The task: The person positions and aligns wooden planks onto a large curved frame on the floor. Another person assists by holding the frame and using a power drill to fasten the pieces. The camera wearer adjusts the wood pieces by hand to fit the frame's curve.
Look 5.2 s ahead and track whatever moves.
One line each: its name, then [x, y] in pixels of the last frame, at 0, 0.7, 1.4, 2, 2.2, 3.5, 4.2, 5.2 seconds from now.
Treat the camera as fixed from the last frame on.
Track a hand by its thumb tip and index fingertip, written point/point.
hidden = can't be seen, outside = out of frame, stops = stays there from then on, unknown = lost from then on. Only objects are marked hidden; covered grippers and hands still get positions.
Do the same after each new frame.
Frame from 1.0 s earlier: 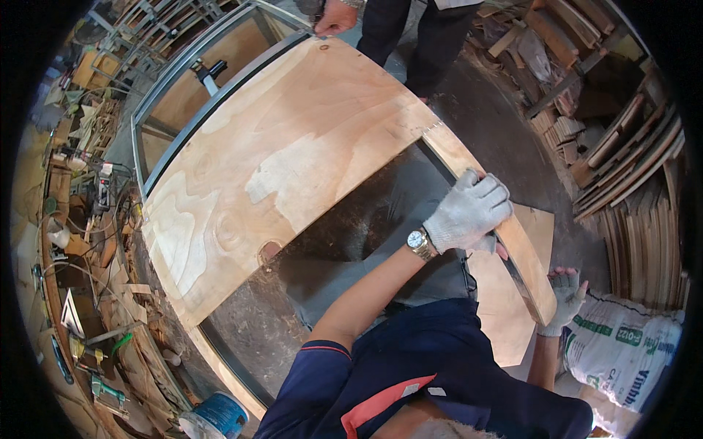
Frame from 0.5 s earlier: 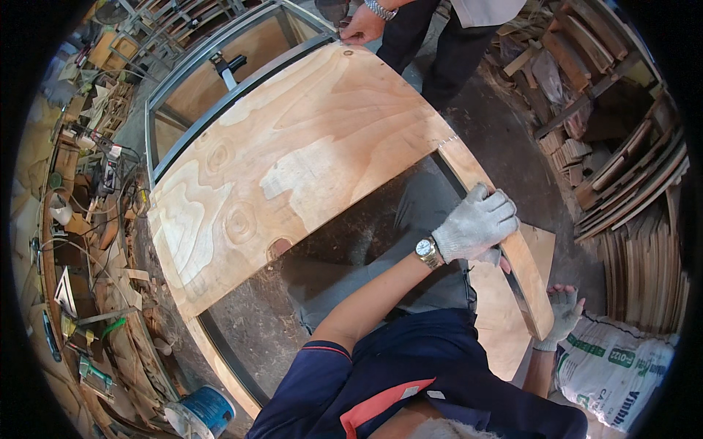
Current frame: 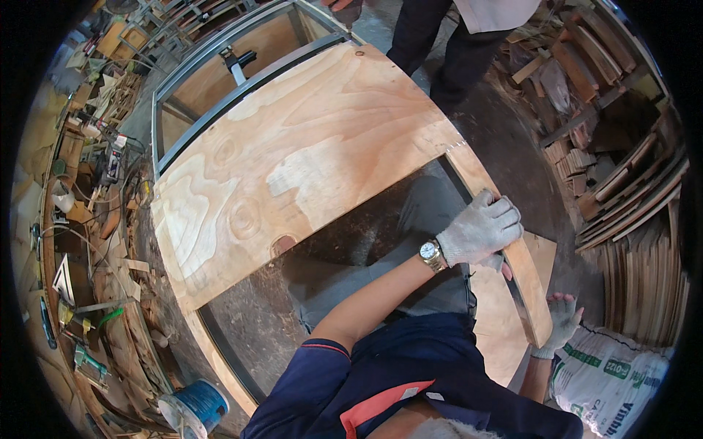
right hand: [581, 309]/[568, 299] [579, 308]/[585, 293] [585, 308]/[569, 298] stops

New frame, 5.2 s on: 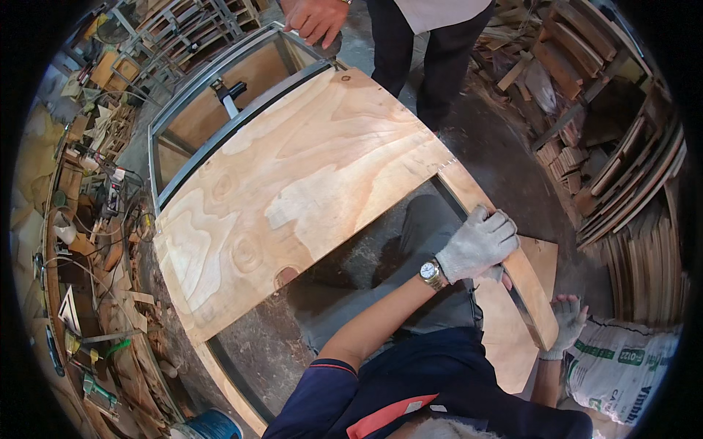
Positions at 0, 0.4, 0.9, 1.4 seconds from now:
right hand: [586, 307]/[571, 300] [586, 306]/[571, 299] [584, 306]/[570, 299] [576, 292]/[557, 288]

